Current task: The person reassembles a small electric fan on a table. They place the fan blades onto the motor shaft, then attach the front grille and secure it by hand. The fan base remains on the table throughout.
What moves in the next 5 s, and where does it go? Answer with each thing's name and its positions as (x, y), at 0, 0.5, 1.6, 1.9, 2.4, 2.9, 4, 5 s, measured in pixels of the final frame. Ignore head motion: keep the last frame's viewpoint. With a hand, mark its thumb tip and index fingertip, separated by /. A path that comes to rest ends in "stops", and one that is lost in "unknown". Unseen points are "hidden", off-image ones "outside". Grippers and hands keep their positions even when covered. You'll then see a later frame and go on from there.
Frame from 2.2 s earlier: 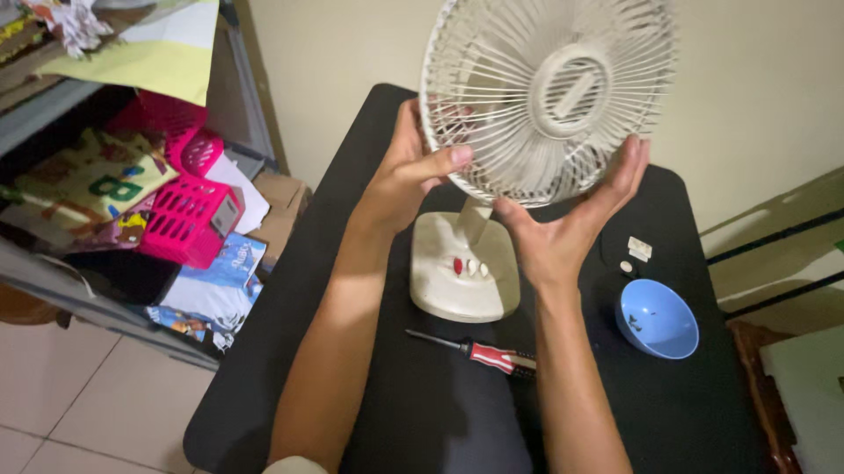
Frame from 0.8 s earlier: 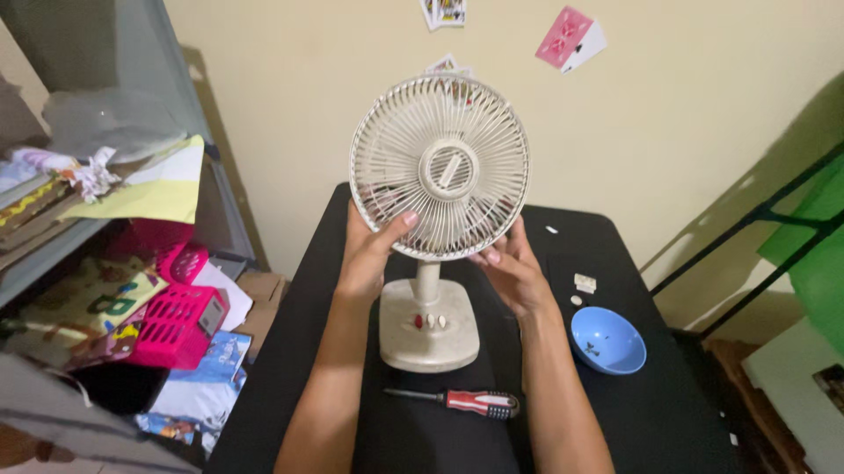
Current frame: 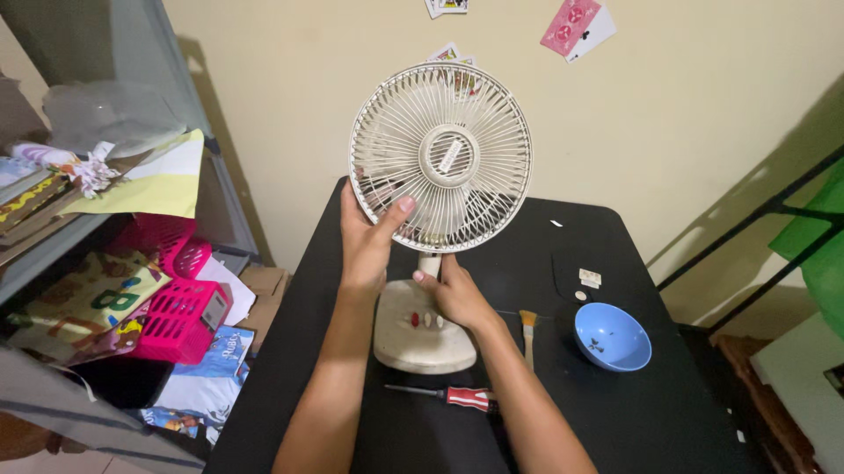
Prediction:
white electric desk fan: (435, 226) (441, 228) (452, 230) (458, 233) (458, 249) (459, 253) (454, 253) (460, 244)
left hand: (407, 198)/(376, 166) (416, 186)/(362, 159) (456, 244)/(472, 187) (461, 244)/(473, 188) (457, 242)/(466, 188) (457, 243)/(466, 189) (452, 250)/(470, 200) (454, 291)/(452, 270)
right hand: (416, 271)/(434, 234) (427, 278)/(444, 237) (436, 289)/(445, 276) (438, 292)/(446, 285) (436, 286)/(441, 288) (442, 285)/(443, 284) (496, 315)/(495, 304) (519, 306)/(502, 297)

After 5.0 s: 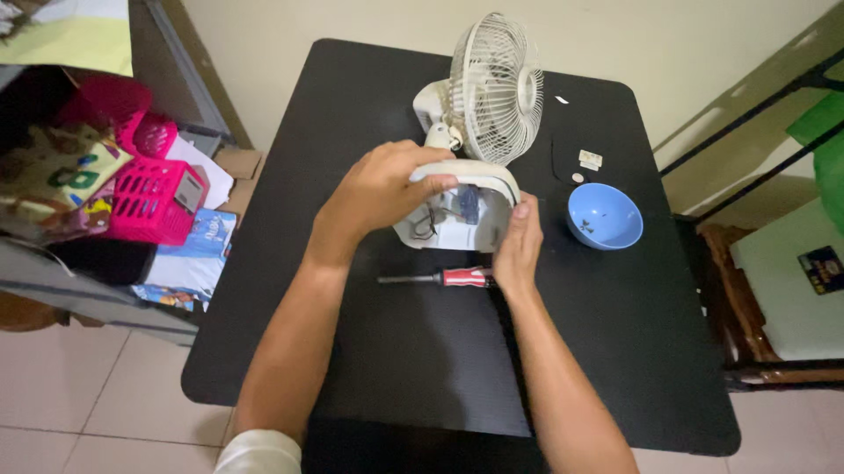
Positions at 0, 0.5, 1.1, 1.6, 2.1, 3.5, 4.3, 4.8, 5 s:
black base cover plate: (589, 158) (589, 158) (589, 158) (589, 158) (589, 158) (626, 138) (535, 217) (497, 203) (472, 166)
left hand: (452, 183)/(448, 160) (464, 191)/(462, 159) (460, 185)/(457, 153) (488, 269)/(483, 266) (523, 291)/(526, 280) (590, 149)/(565, 132) (485, 254)/(475, 246) (445, 227)/(441, 218) (419, 212)/(410, 207)
right hand: (523, 201)/(503, 192) (523, 194)/(509, 186) (577, 186)/(556, 184) (562, 221)/(554, 231) (551, 232)/(548, 236) (668, 160)/(670, 146) (589, 250)/(594, 223) (554, 256)/(554, 237) (568, 247)/(561, 234)

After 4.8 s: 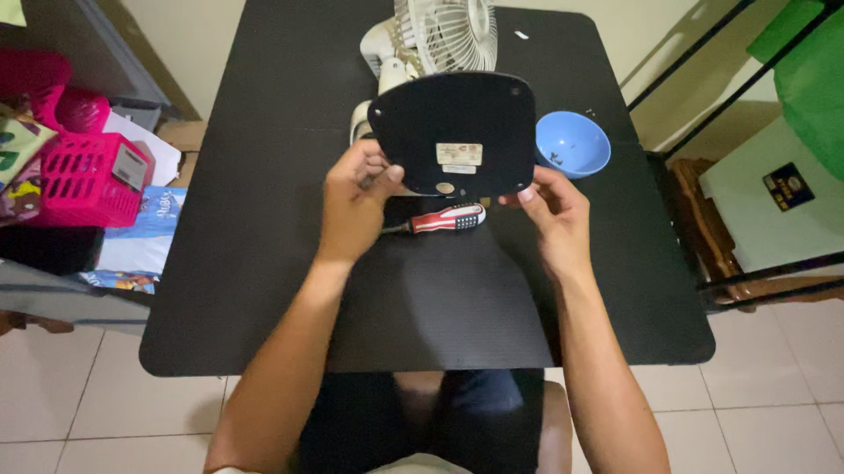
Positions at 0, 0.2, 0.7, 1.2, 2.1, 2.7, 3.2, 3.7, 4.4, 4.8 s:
black base cover plate: (455, 136) (423, 95) (335, 71) (439, 151) (449, 208) (405, 152) (422, 167) (423, 160) (421, 151) (420, 148)
screwdriver with flag-pattern handle: (422, 224) (422, 224) (422, 224) (422, 224) (422, 224) (422, 224) (438, 246) stops
left hand: (402, 168)/(397, 159) (372, 154)/(361, 149) (308, 129)/(295, 126) (370, 131)/(384, 115) (380, 190)/(378, 167) (338, 170)/(328, 155) (363, 182)/(357, 165) (370, 174)/(361, 161) (370, 164)/(352, 155) (369, 166)/(340, 138)
right hand: (520, 190)/(518, 171) (534, 179)/(526, 167) (561, 169)/(554, 162) (508, 186)/(530, 149) (524, 195)/(521, 188) (463, 216)/(460, 193) (468, 268)/(466, 236) (474, 166)/(491, 157) (473, 152)/(494, 156) (477, 147)/(509, 128)

